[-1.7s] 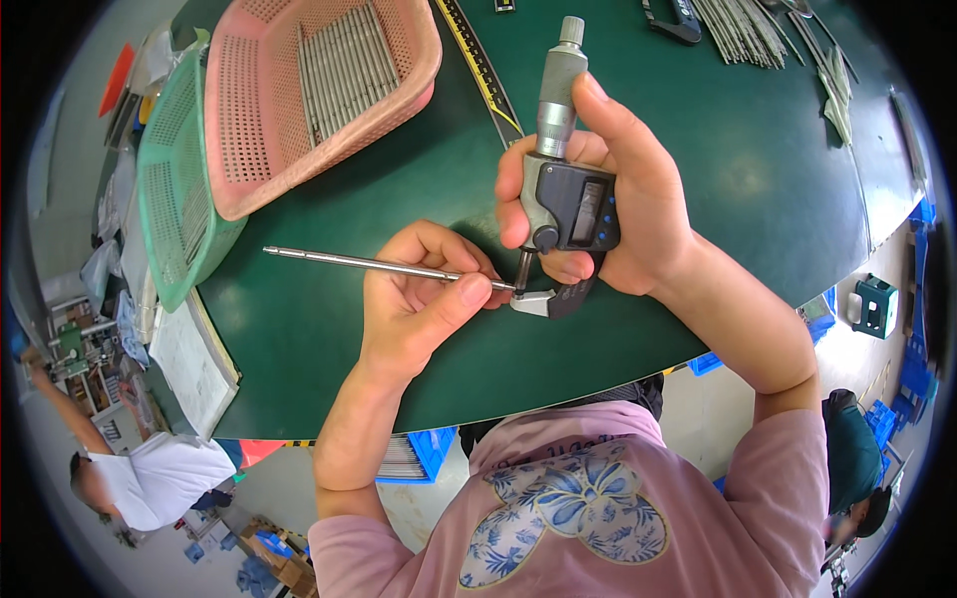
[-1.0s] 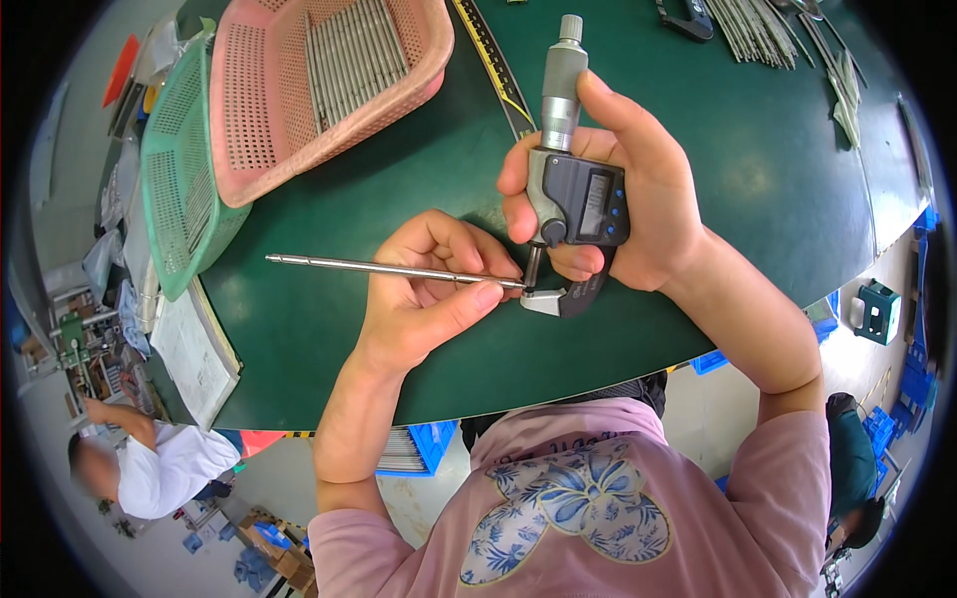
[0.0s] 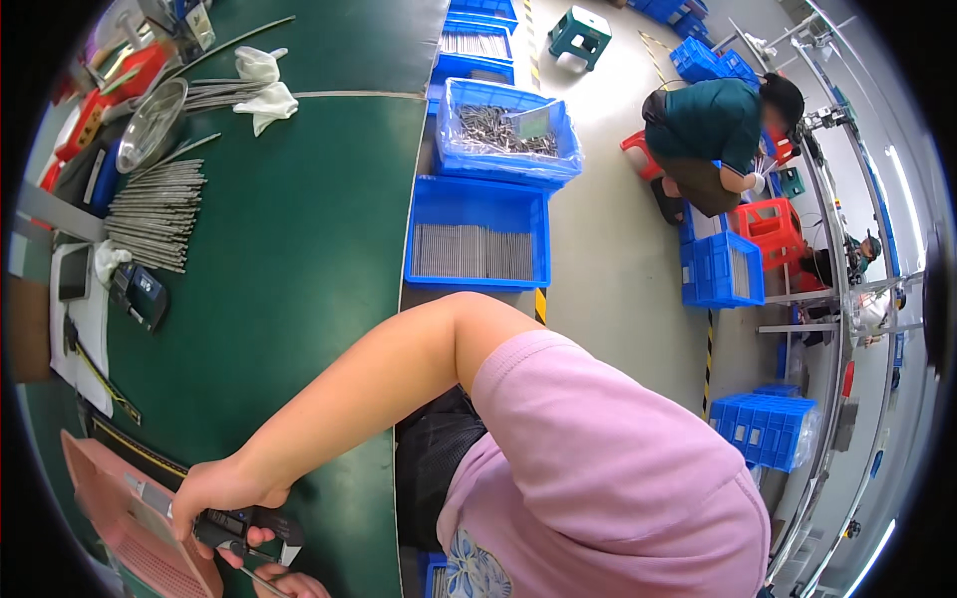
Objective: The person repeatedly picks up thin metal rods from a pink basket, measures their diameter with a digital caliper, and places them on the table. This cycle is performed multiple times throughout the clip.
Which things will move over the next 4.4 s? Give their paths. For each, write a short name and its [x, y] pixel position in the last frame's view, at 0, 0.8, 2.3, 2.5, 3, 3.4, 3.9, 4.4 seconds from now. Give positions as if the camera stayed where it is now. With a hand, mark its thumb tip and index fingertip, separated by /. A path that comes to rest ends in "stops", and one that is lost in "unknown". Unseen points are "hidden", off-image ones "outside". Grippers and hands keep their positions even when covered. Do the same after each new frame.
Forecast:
digital micrometer: [221, 528] [220, 502] stops
thin metal rod: [269, 586] [249, 587] [258, 573] [259, 577] [263, 579] stops
left hand: outside/[257, 556] [244, 570]/[249, 561] [275, 545]/[267, 550] [277, 550]/[267, 553] [294, 551]/[271, 543] stops
right hand: [186, 532]/[218, 554] [169, 456]/[212, 517] [161, 457]/[219, 521] [168, 448]/[217, 516] [160, 464]/[225, 519] [169, 452]/[220, 521] [161, 463]/[224, 521] [171, 452]/[221, 521]

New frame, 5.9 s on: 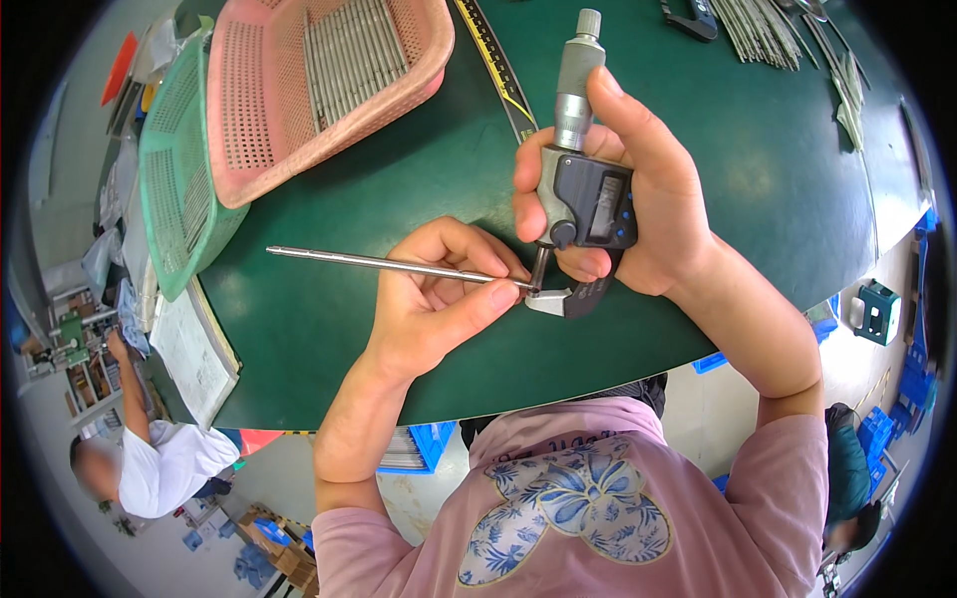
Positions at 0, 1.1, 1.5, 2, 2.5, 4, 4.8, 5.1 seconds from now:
digital micrometer: [579, 185] [588, 173] [577, 177] [569, 177] [576, 170] [589, 168] [582, 173] [576, 169]
thin metal rod: [401, 265] [190, 211] hidden hidden hidden hidden hidden hidden
thin metal rod: hidden hidden [280, 86] [303, 71] [151, 137] [389, 236] [400, 231] [402, 232]
left hand: [508, 292]/[490, 269] [173, 240]/[180, 235] [172, 192]/[175, 170] [335, 65]/[319, 87] [274, 103]/[312, 91] [455, 239]/[454, 223] [495, 251]/[470, 228] [488, 253]/[466, 235]
right hand: [607, 70]/[527, 183] [618, 78]/[546, 157] [603, 93]/[538, 163] [584, 115]/[523, 168] [624, 77]/[537, 147] [640, 62]/[533, 154] [631, 63]/[534, 162] [610, 74]/[525, 157]

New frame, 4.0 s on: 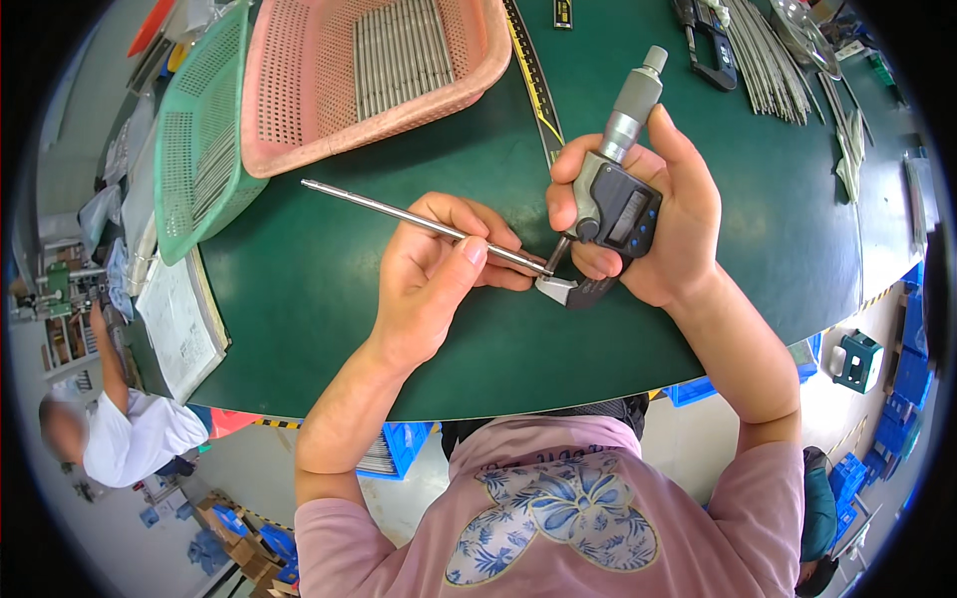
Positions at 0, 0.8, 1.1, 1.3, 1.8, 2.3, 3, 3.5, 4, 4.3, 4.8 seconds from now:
thin metal rod: [428, 224] [434, 222] [440, 223] [431, 230] [430, 242] [440, 239] [436, 239] [433, 239] [425, 252] [432, 254] [424, 250]
left hand: [479, 239]/[478, 225] [513, 256]/[491, 233] [507, 257]/[488, 239] [503, 261]/[483, 236] [515, 279]/[492, 250] [524, 289]/[511, 257] unknown
right hand: [668, 104]/[564, 172] [661, 104]/[563, 179] [639, 110]/[555, 174] [642, 115]/[562, 175] [640, 114]/[556, 184] [651, 105]/[562, 192] [652, 110]/[563, 191] [656, 107]/[563, 194] [646, 109]/[556, 188] [644, 105]/[561, 200] [644, 106]/[554, 194]

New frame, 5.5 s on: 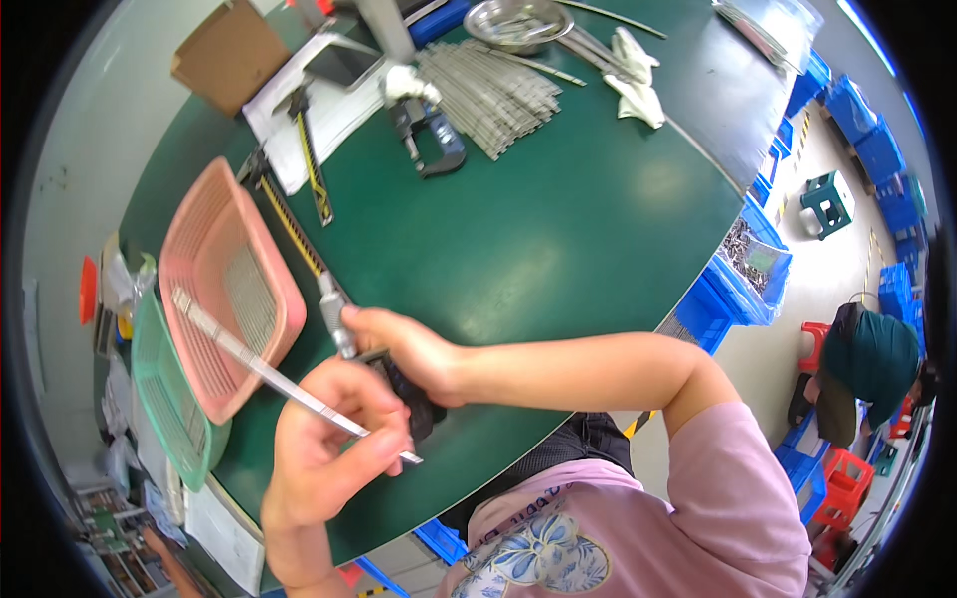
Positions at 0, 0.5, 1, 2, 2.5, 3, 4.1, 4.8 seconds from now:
digital micrometer: [374, 366] [418, 420] [403, 420] [386, 345] [385, 346] [396, 341] [380, 359] [384, 357]
thin metal rod: [296, 389] [610, 43] [609, 42] hidden hidden hidden hidden hidden
thin metal rod: hidden hidden hidden [253, 307] [235, 421] [313, 428] [327, 426] [326, 438]
left hand: [407, 421]/[391, 392] [660, 81]/[639, 91] [622, 54]/[613, 71] [256, 307]/[253, 322] [212, 424]/[224, 412] [314, 419]/[317, 419] [378, 423]/[373, 415] [386, 436]/[368, 422]
right hand: [361, 308]/[349, 370] [334, 325]/[318, 376] [334, 327]/[325, 372] [374, 299]/[355, 341] [373, 292]/[354, 343] [384, 260]/[359, 346] [362, 277]/[359, 368] [366, 281]/[362, 369]

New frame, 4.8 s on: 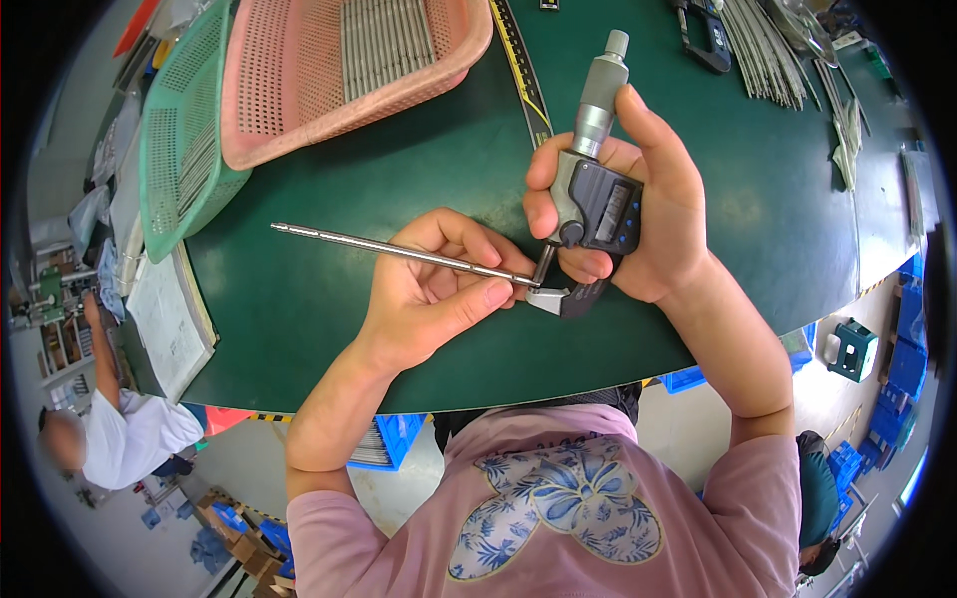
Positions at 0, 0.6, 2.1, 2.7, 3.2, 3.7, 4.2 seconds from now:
thin metal rod: [405, 253] [405, 253] [402, 267] [404, 262] [403, 276] [407, 272] [403, 264]
left hand: [502, 289]/[485, 258] [510, 291]/[493, 264] [503, 296]/[483, 265] [501, 287]/[488, 262] [501, 298]/[484, 263] [502, 310]/[491, 270] [506, 297]/[490, 271]
right hand: [634, 89]/[544, 184] [634, 86]/[537, 186] [626, 92]/[537, 185] [623, 87]/[535, 192] [612, 102]/[530, 192] [624, 91]/[540, 197] [624, 91]/[536, 187]

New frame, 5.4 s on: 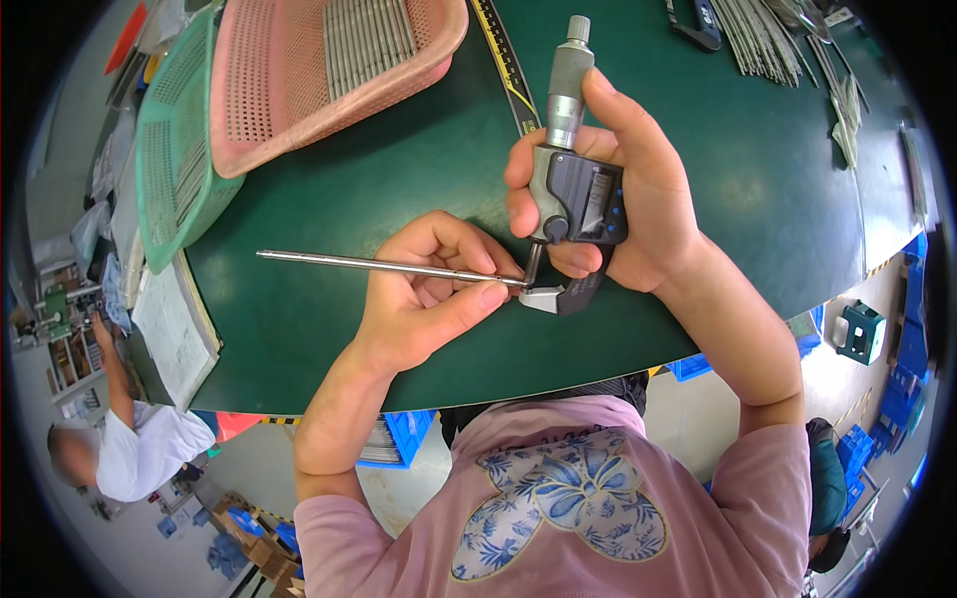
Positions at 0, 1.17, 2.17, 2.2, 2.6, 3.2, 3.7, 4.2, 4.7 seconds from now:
digital micrometer: [570, 182] [559, 187] [531, 195] [531, 194] [536, 186] [548, 174] [544, 172] [598, 152] [569, 186]
thin metal rod: [392, 266] [384, 278] [700, 1] [704, 6] hidden hidden hidden hidden hidden
thin metal rod: hidden hidden hidden hidden hidden hidden [332, 64] [236, 78] [327, 196]
left hand: [496, 295]/[480, 266] [479, 285]/[459, 266] outside/[710, 9] [728, 1]/[709, 9] outside [349, 53]/[337, 57] [332, 61]/[325, 79] [212, 74]/[240, 64] [339, 206]/[349, 165]
right hand: [603, 73]/[519, 183] [583, 87]/[500, 190] [528, 131]/[486, 185] [527, 131]/[485, 185] [538, 130]/[489, 182] [578, 124]/[505, 151] [559, 128]/[495, 156] [616, 146]/[549, 137] [557, 201]/[532, 156]

